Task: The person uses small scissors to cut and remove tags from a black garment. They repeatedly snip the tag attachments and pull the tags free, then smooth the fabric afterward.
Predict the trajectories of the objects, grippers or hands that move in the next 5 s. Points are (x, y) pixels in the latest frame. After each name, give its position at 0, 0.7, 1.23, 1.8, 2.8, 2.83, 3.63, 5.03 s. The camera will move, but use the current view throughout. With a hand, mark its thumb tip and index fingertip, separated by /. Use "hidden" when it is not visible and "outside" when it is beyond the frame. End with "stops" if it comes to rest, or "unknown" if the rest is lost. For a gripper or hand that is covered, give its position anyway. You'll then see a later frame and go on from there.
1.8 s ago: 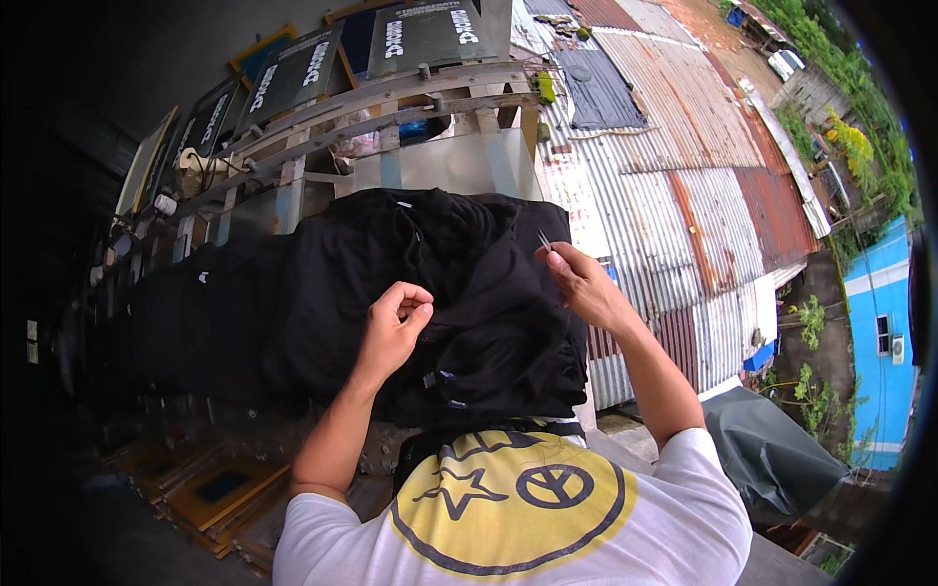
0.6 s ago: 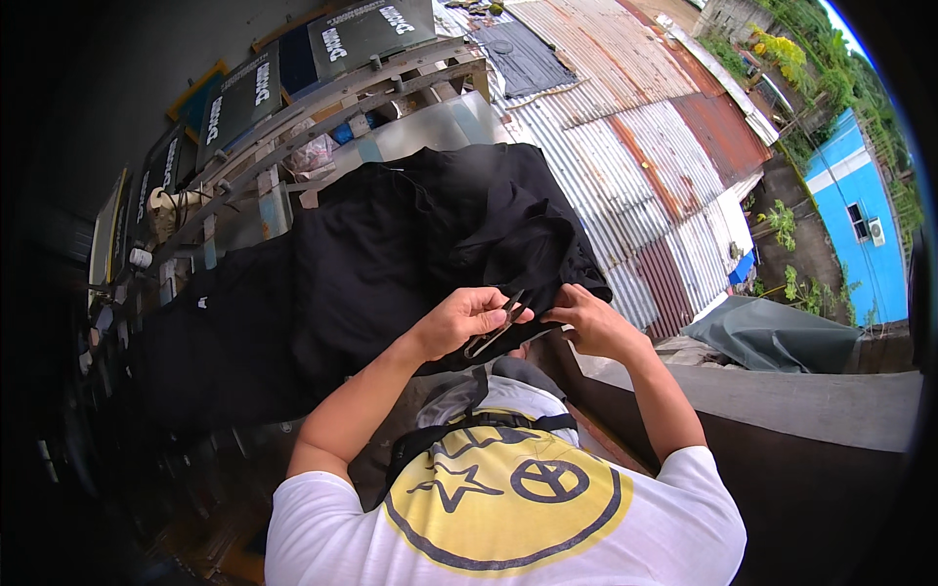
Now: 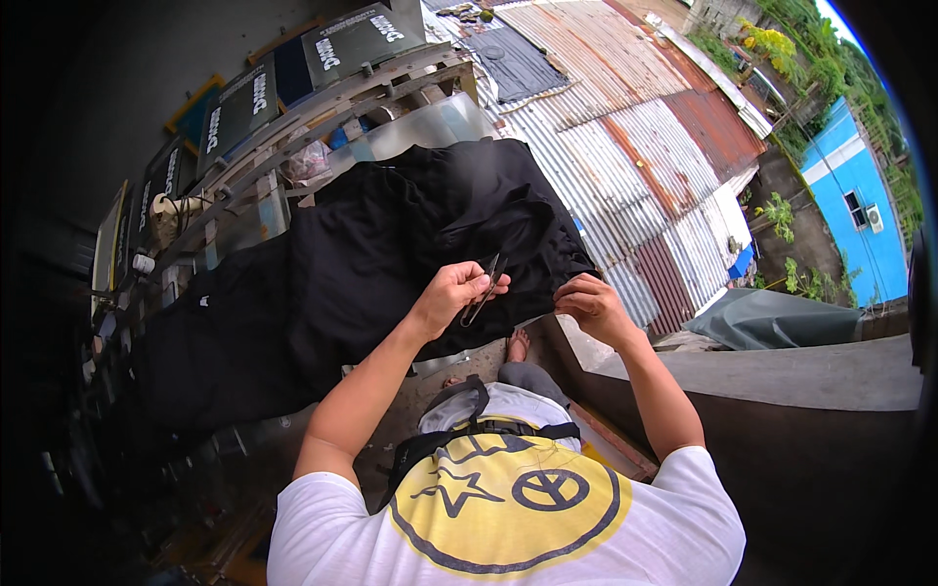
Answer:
small metal thread snips: (482, 293) (407, 302) (454, 248) (507, 237) (511, 243) (512, 243) (509, 240) (508, 236)
black garments: (447, 246) (437, 252) (460, 236) (464, 243) (476, 248) (476, 248) (457, 248) (435, 256)
left hand: (487, 277)/(491, 288) (403, 291)/(409, 300) (447, 247)/(458, 258) (500, 232)/(505, 244) (503, 239)/(506, 250) (504, 239)/(506, 250) (503, 232)/(507, 245) (502, 231)/(506, 243)
right hand: (563, 314)/(558, 308) (472, 348)/(465, 322) (552, 306)/(564, 299) (590, 300)/(591, 293) (607, 354)/(610, 353) (606, 372)/(611, 372) (579, 317)/(580, 310) (598, 284)/(598, 287)

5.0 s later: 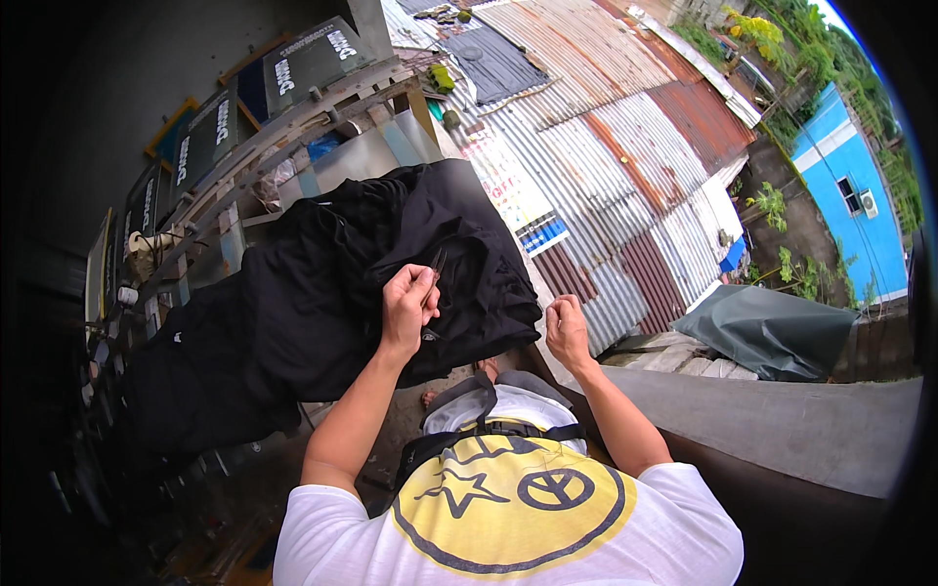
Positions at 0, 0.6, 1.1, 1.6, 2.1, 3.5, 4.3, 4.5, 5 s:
small metal thread snips: (435, 272) (435, 272) (376, 287) (237, 365) (230, 377) stops
black garments: (403, 275) (403, 275) (403, 275) (403, 275) (401, 280) (414, 283) (401, 276) (401, 283) (418, 287)
left hand: (428, 268)/(435, 279) (428, 266)/(435, 278) (378, 298)/(384, 297) (250, 372)/(237, 362) (299, 334)/(291, 319) (400, 213)/(416, 194) (396, 322)/(408, 307) (406, 283)/(417, 255) (391, 272)/(396, 266)
right hand: (553, 307)/(552, 310) (568, 377)/(571, 361) (472, 408)/(425, 368) (366, 391)/(362, 364) (398, 346)/(387, 324) (472, 211)/(468, 200) (492, 285)/(474, 267) (504, 330)/(464, 267) (510, 243)/(514, 248)

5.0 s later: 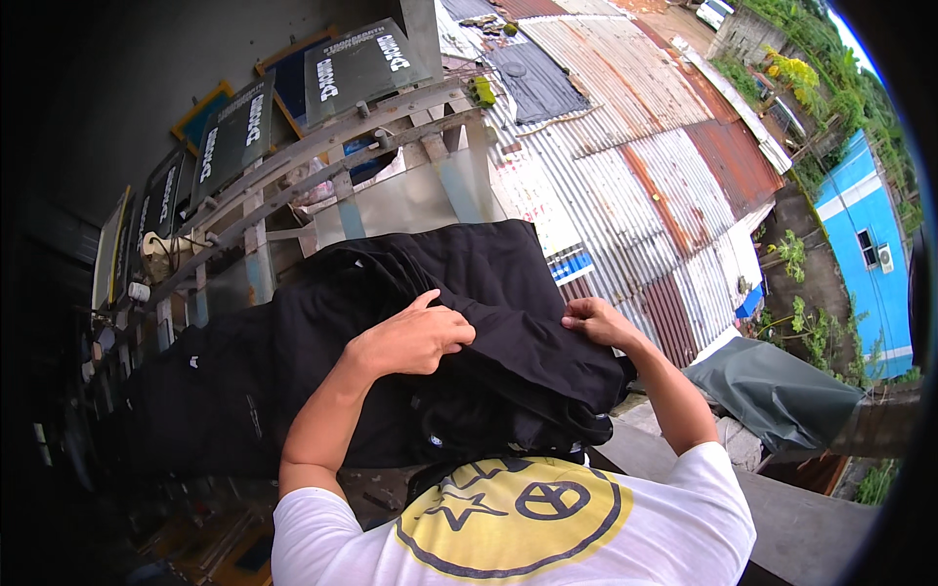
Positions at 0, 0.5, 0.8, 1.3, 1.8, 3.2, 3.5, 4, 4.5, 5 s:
black garments: (469, 359) (476, 358) (478, 350) (474, 352) (494, 349) (478, 343) (474, 349) (488, 336) (482, 334) (470, 343)
left hand: (448, 349)/(454, 345) (473, 304)/(479, 300) (479, 256)/(491, 255) (479, 314)/(487, 294) (472, 254)/(482, 246) (495, 264)/(498, 260) (466, 314)/(484, 305) (500, 218)/(494, 217) (493, 216)/(485, 216) (490, 265)/(492, 259)
right hand: (565, 321)/(567, 323) (563, 344)/(579, 279) (574, 306)/(559, 288) (571, 316)/(569, 305) (601, 314)/(595, 293) (598, 285)/(601, 282) (560, 316)/(573, 316) (609, 316)/(591, 297) (609, 261)/(606, 249) (597, 276)/(611, 252)

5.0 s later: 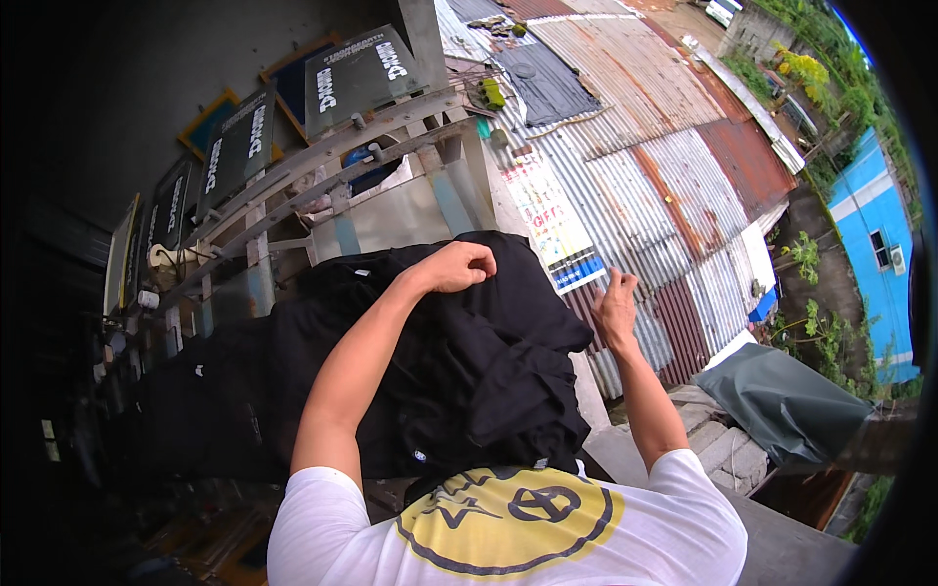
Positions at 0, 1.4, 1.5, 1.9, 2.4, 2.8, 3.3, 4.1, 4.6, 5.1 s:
left hand: (482, 281)/(485, 274) (482, 247)/(488, 240) (488, 244)/(491, 237) (492, 243)/(489, 235) (488, 250)/(485, 244) (485, 246)/(478, 243) (481, 240)/(477, 230) (526, 285)/(518, 278) (513, 284)/(505, 267) (483, 279)/(487, 263)
right hand: (597, 289)/(611, 265) (597, 269)/(590, 270) (615, 276)/(608, 274) (606, 279)/(602, 276) (612, 263)/(613, 257) (635, 254)/(636, 250) (636, 256)/(632, 250) (555, 289)/(549, 282) (599, 274)/(629, 220) (609, 283)/(614, 261)

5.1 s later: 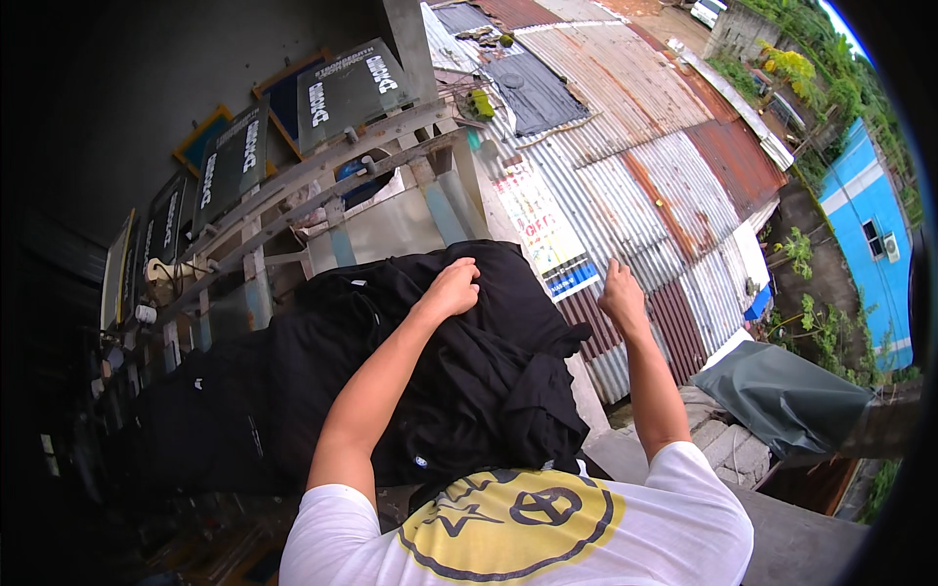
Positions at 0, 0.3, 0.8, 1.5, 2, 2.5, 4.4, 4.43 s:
black garments: (454, 363) (457, 366) (468, 374) (469, 365) (466, 363) (470, 357) (486, 370) (487, 369)
left hand: (478, 287)/(481, 271) (479, 329)/(492, 318) (465, 346)/(475, 337) (467, 341)/(468, 332) (482, 317)/(466, 302) (473, 248)/(475, 234) (480, 262)/(469, 261) (482, 259)/(471, 259)
right hand: (602, 286)/(606, 264) (517, 372)/(512, 356) (616, 336)/(610, 332) (568, 300)/(568, 303) (566, 293)/(571, 296) (579, 298)/(574, 278) (619, 305)/(632, 306) (625, 293)/(640, 296)

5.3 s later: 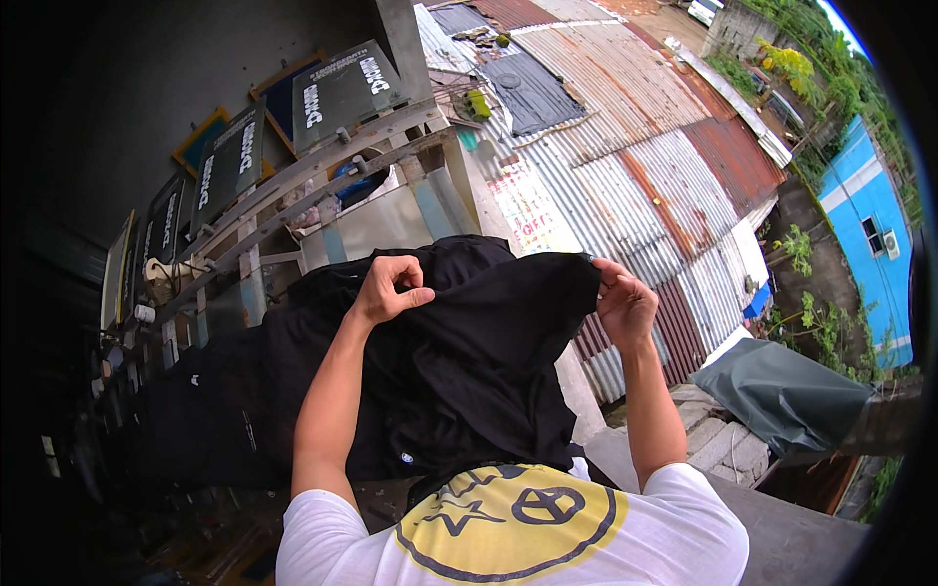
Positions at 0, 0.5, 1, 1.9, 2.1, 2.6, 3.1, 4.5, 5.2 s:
left hand: (433, 294)/(412, 291) (419, 282)/(410, 274) (426, 366)/(460, 355) (441, 333)/(446, 324) (442, 331)/(447, 324) (449, 330)/(454, 323) (445, 326)/(449, 320) (465, 235)/(460, 233) (461, 238)/(457, 235)
right hand: (611, 275)/(602, 257) (598, 296)/(615, 264) (558, 325)/(561, 310) (579, 326)/(584, 324) (622, 315)/(657, 329) (523, 460)/(510, 454) (658, 311)/(653, 262) (609, 298)/(611, 299) (610, 280)/(620, 285)

